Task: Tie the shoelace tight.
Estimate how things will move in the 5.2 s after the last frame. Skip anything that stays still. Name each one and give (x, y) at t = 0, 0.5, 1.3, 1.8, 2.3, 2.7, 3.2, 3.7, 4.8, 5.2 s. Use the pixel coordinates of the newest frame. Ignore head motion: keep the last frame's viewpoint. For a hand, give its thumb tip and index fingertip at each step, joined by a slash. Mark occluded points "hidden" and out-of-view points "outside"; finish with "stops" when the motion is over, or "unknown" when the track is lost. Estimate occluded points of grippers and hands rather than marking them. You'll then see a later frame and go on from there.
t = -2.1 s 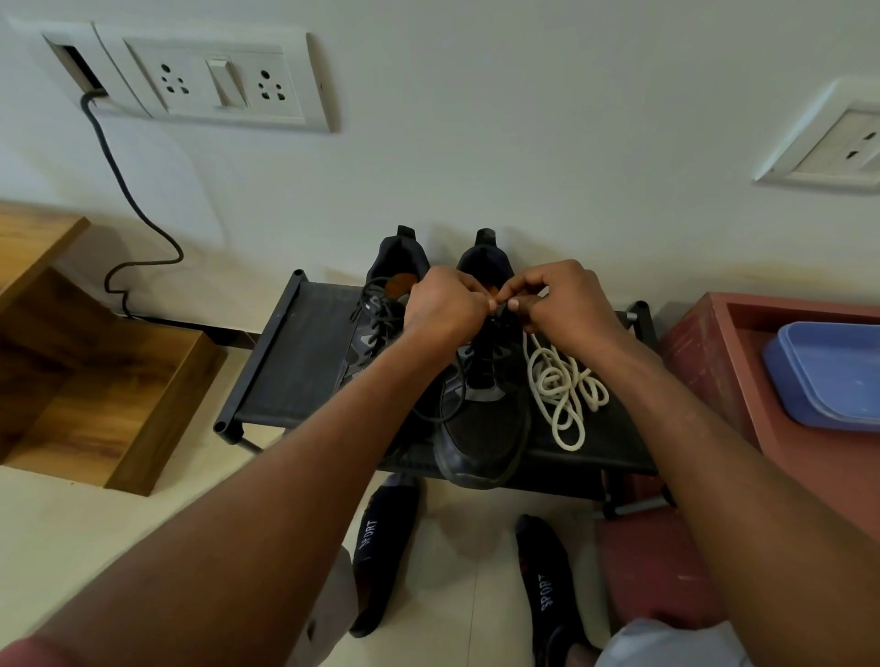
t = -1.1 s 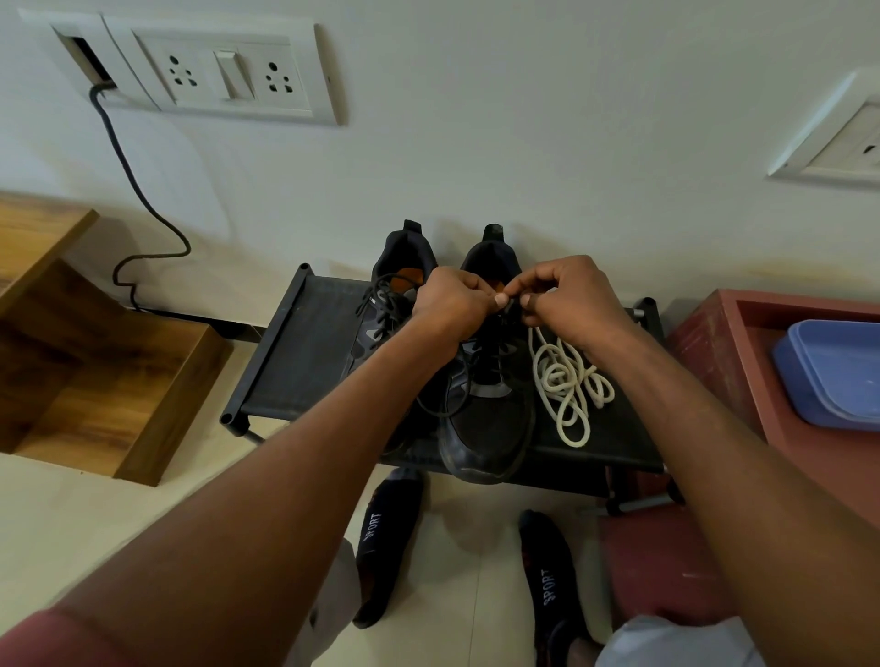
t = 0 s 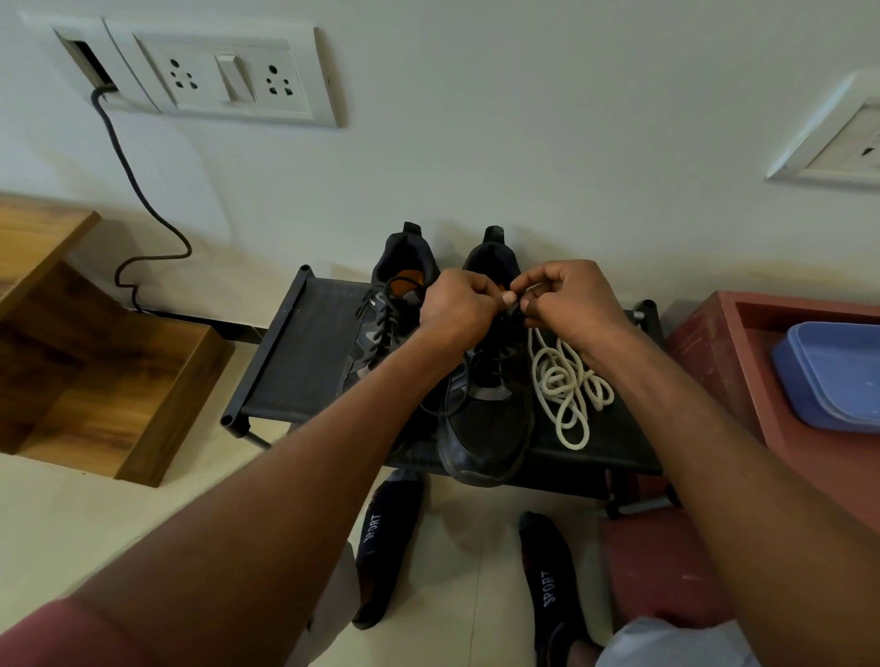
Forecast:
black shoelace: (485, 352) (485, 350) (495, 341) (505, 313) (492, 334) (494, 328) (490, 331) (491, 332) (487, 344) (486, 342)
left hand: (513, 290)/(508, 310) (503, 303)/(518, 289) (473, 297)/(520, 286) (469, 300)/(510, 287) (461, 281)/(468, 281) (472, 308)/(466, 288) (453, 308)/(458, 287) (441, 303)/(442, 302) (475, 365)/(470, 368) (463, 356)/(467, 360)
right hand: (527, 305)/(512, 292) (522, 315)/(524, 314) (519, 297)/(527, 310) (597, 194)/(585, 192) (515, 294)/(528, 312) (535, 224)/(531, 243) (518, 297)/(533, 309) (525, 306)/(541, 311) (511, 367)/(506, 373) (515, 357)/(510, 361)

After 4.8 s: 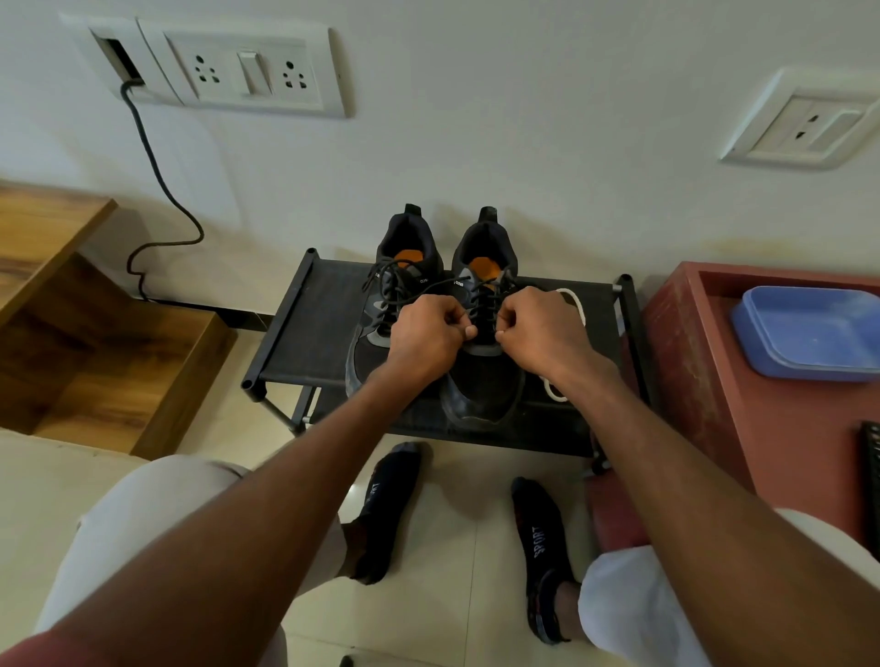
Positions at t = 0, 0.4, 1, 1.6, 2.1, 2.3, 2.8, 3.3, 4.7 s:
left hand: (472, 327)/(468, 329) (461, 319)/(465, 322) (455, 316)/(464, 315) (458, 308)/(467, 309) (460, 310)/(462, 307) (456, 309)/(462, 307) (454, 300)/(461, 299) (466, 299)/(470, 302) (462, 284)/(473, 286)
right hand: (504, 330)/(500, 334) (507, 320)/(503, 323) (500, 313)/(504, 327) (496, 309)/(496, 310) (490, 306)/(495, 306) (491, 310)/(494, 307) (499, 298)/(498, 298) (496, 281)/(496, 286) (498, 272)/(497, 277)

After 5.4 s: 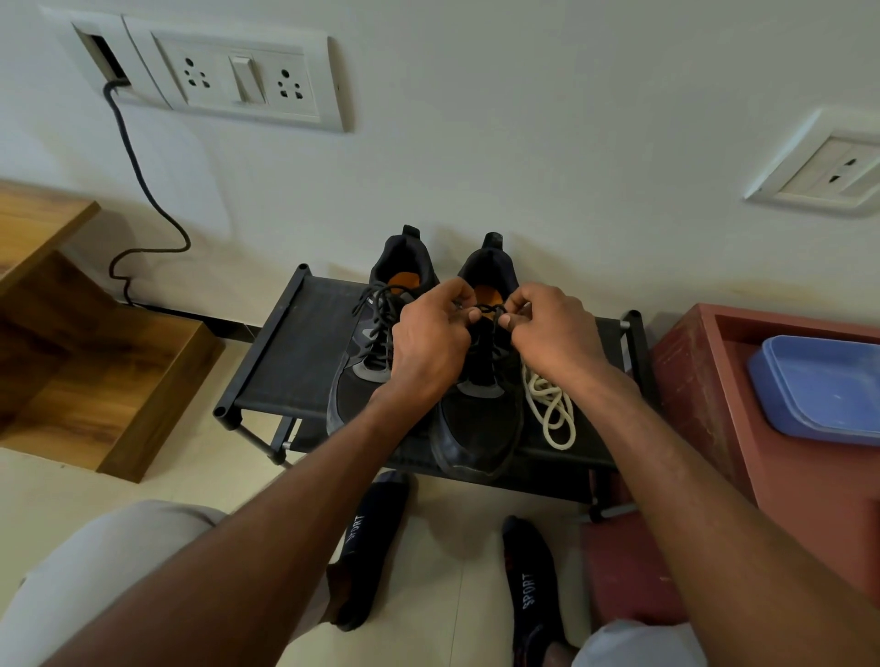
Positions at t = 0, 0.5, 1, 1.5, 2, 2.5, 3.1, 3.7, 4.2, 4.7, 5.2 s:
black shoelace: (487, 327) (482, 330) (483, 331) (481, 328) (496, 301) (513, 250) (512, 238) (491, 290) (483, 333) stops
left hand: (461, 309)/(473, 310) (454, 315)/(457, 287) (424, 297)/(426, 310) (464, 220)/(443, 275) (495, 96)/(493, 165) outside outside outside (440, 287)/(452, 283) (482, 278)/(485, 307) (471, 286)/(468, 304)
right hand: (503, 314)/(503, 313) (513, 326)/(513, 305) (558, 313)/(544, 321) (517, 267)/(502, 299) (557, 122)/(526, 167) outside outside (617, 9)/outside (538, 307)/(520, 293) (489, 295)/(486, 289) (502, 305)/(498, 280)

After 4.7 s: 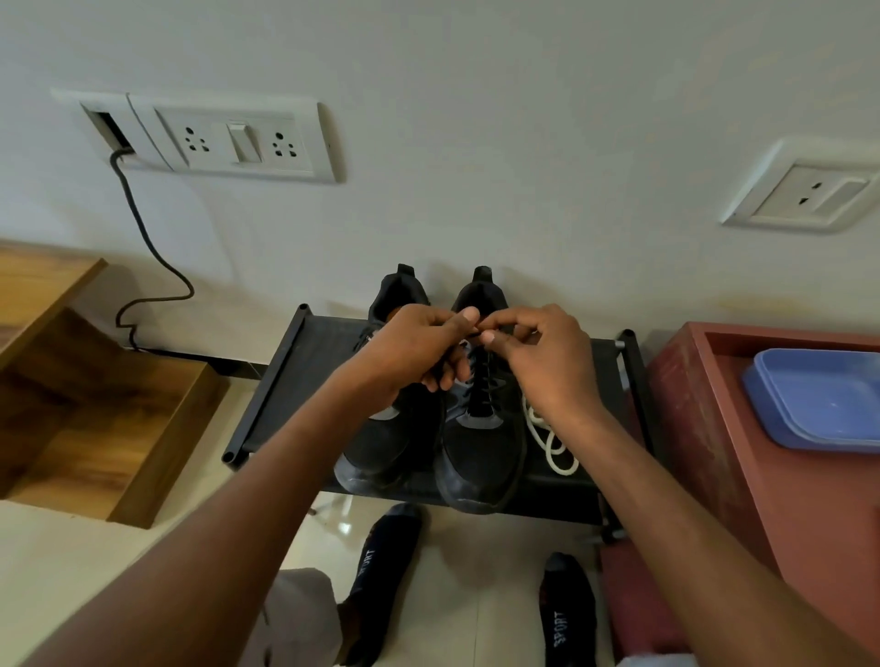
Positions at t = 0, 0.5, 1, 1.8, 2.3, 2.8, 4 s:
black shoelace: (480, 358) (478, 363) (482, 364) (482, 362) (449, 350) (437, 335) (452, 316)
left hand: (475, 315)/(480, 342) (466, 323)/(463, 340) (462, 336)/(456, 352) (447, 332)/(424, 350) (448, 303)/(447, 333) (426, 301)/(412, 340) (424, 270)/(432, 305)
right hand: (483, 331)/(480, 325) (497, 338)/(491, 315) (501, 344)/(502, 356) (524, 339)/(527, 369) (471, 352)/(431, 357) (433, 346)/(432, 345) (442, 358)/(470, 366)

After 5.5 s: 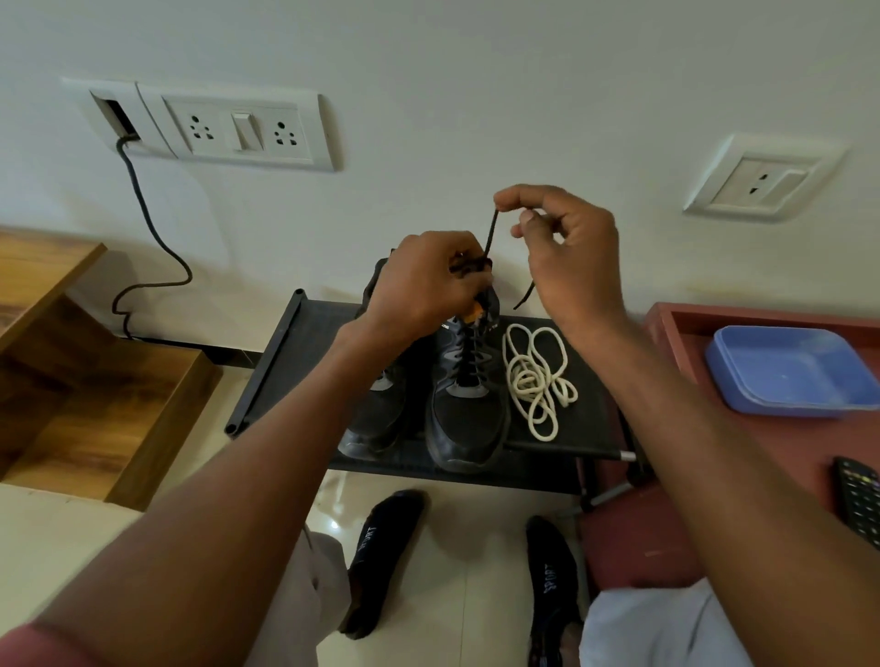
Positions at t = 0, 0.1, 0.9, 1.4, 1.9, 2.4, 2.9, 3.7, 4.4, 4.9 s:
black shoelace: (485, 282) (479, 292) (472, 281) (468, 305) (465, 302) (466, 319) (471, 309) (469, 334) (473, 336) (476, 308)
left hand: (485, 268)/(480, 268) (480, 256)/(479, 249) (472, 239)/(466, 269) (454, 257)/(463, 257) (455, 250)/(454, 265) (455, 251)/(459, 270) (460, 253)/(457, 275) (459, 328)/(445, 318) (442, 313)/(422, 319) (472, 226)/(471, 256)
right hand: (532, 226)/(501, 209) (517, 255)/(485, 240) (506, 221)/(485, 194) (491, 280)/(468, 271) (462, 282)/(471, 274) (499, 256)/(507, 256) (494, 270)/(493, 261) (482, 333)/(494, 336) (517, 319)/(516, 325) (499, 249)/(485, 258)

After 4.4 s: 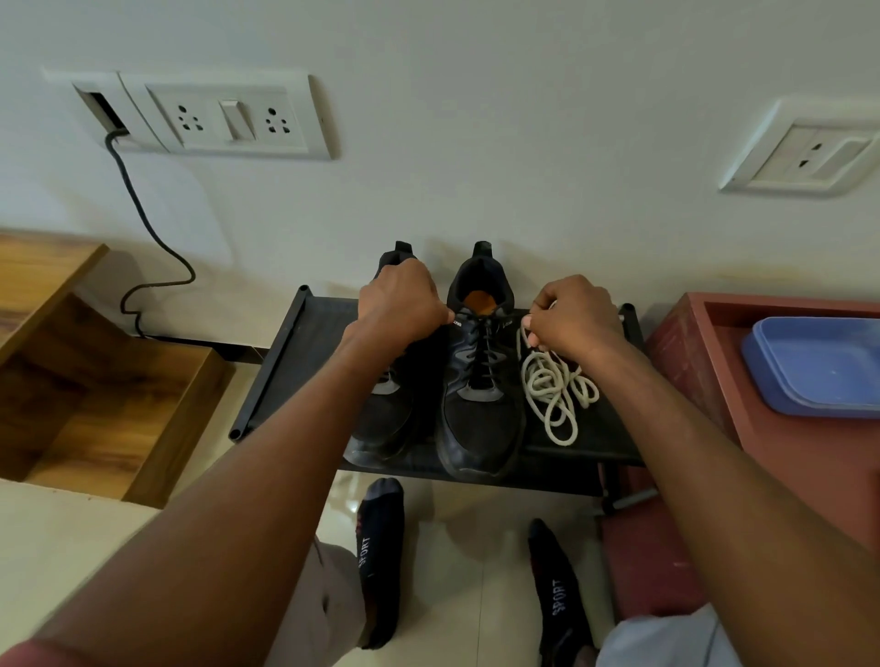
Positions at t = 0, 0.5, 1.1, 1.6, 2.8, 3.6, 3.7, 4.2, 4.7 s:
black shoelace: (484, 334) (485, 306) (485, 323) (480, 336) (480, 319) stops
left hand: (449, 310)/(428, 316) (479, 215)/(479, 249) (477, 279)/(466, 272) (468, 325)/(454, 316) (473, 270)/(461, 282) (473, 289)/(478, 289) (483, 298)/(473, 287) (477, 288)/(467, 292) (456, 304)/(456, 298)
right hand: (531, 315)/(531, 321) (510, 240)/(494, 250) (508, 281)/(507, 272) (486, 329)/(498, 319) (496, 275)/(491, 289) (494, 298)/(480, 281) (491, 304)/(475, 281) (495, 276)/(482, 289) (488, 286)/(484, 302)

